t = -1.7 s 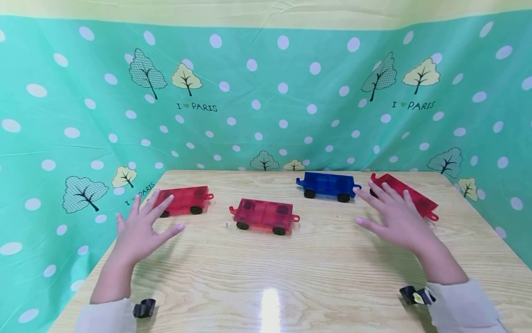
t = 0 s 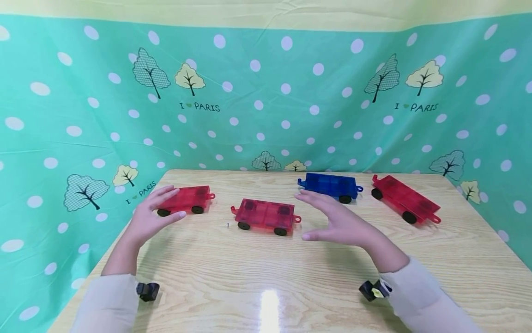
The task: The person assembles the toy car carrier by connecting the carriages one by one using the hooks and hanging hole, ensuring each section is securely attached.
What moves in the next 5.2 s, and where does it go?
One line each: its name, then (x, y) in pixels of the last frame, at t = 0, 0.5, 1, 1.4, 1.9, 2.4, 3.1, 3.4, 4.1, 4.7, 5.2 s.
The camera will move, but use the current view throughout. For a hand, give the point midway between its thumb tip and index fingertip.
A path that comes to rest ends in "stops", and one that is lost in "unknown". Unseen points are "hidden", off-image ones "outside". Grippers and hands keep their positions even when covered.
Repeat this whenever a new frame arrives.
red toy carriage: (183, 200) (183, 200) (183, 200) (183, 200) (183, 200) (183, 198) (182, 199) (182, 200) (185, 202) (191, 201) (196, 202)
left hand: (176, 201) (178, 198) (182, 196) (185, 195) (188, 194) (191, 195) (193, 198) (193, 199) (197, 200) (202, 201) (208, 204)
right hand: (296, 217) (284, 216) (277, 214) (274, 214) (272, 215) (271, 216) (273, 217) (271, 215) (268, 210) stops

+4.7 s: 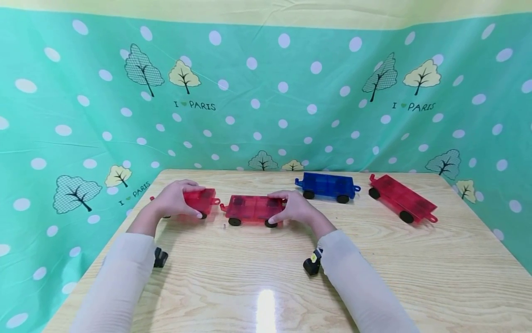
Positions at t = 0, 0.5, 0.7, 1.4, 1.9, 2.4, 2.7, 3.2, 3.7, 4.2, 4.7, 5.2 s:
right hand: (264, 209) (264, 209) (264, 209) (265, 210) (271, 208) (278, 201) (284, 198) (293, 195) (308, 189) (321, 183) (330, 179) (330, 180)

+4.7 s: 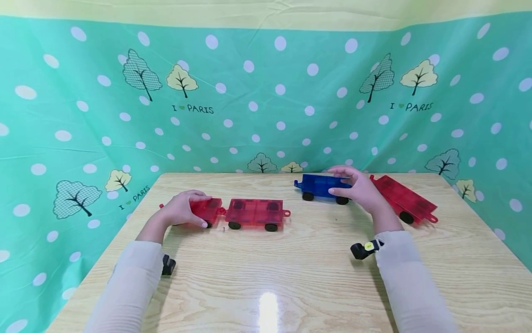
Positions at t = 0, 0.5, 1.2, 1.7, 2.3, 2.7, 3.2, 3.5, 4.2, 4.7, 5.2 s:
blue toy carriage: (327, 187) (327, 187) (328, 187) (328, 187) (330, 189) (332, 190) (331, 193) (333, 195) (332, 204) (334, 210) (331, 217)
right hand: (329, 180) (329, 181) (326, 183) (326, 187) (328, 189) (330, 190) (331, 193) (333, 195) (332, 206) (335, 212) (331, 219)

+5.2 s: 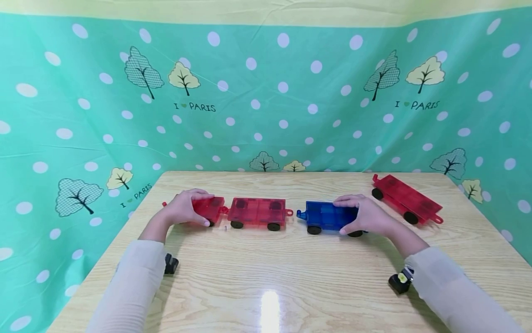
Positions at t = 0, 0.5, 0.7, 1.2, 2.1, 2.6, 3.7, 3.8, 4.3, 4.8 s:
left hand: (208, 210) (207, 210) (209, 208) (216, 209) (241, 209) (254, 209) (270, 216) stops

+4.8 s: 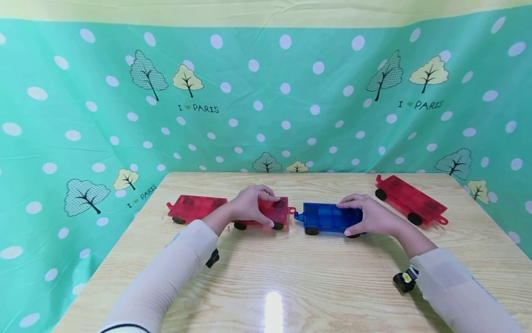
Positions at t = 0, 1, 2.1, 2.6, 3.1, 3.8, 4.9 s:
right hand: (339, 221) (332, 222) (357, 207) (375, 202) (397, 196) (407, 194) (408, 200)

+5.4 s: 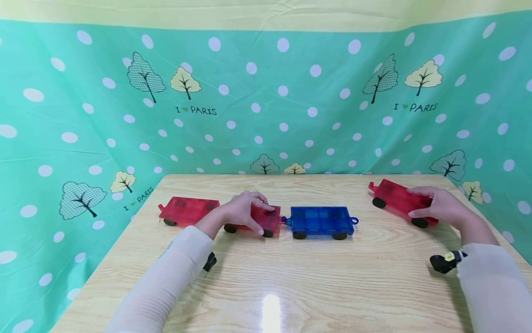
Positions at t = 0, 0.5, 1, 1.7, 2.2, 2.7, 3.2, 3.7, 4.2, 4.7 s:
red toy carriage: (406, 203) (405, 206) (406, 214) (405, 226) (402, 227) stops
left hand: (266, 223) (266, 223) (266, 222) (266, 222) (264, 223) (269, 213) (284, 215) (301, 219) (322, 220) (330, 225)
right hand: (407, 204) (407, 208) (410, 217) (408, 230) (405, 230) stops

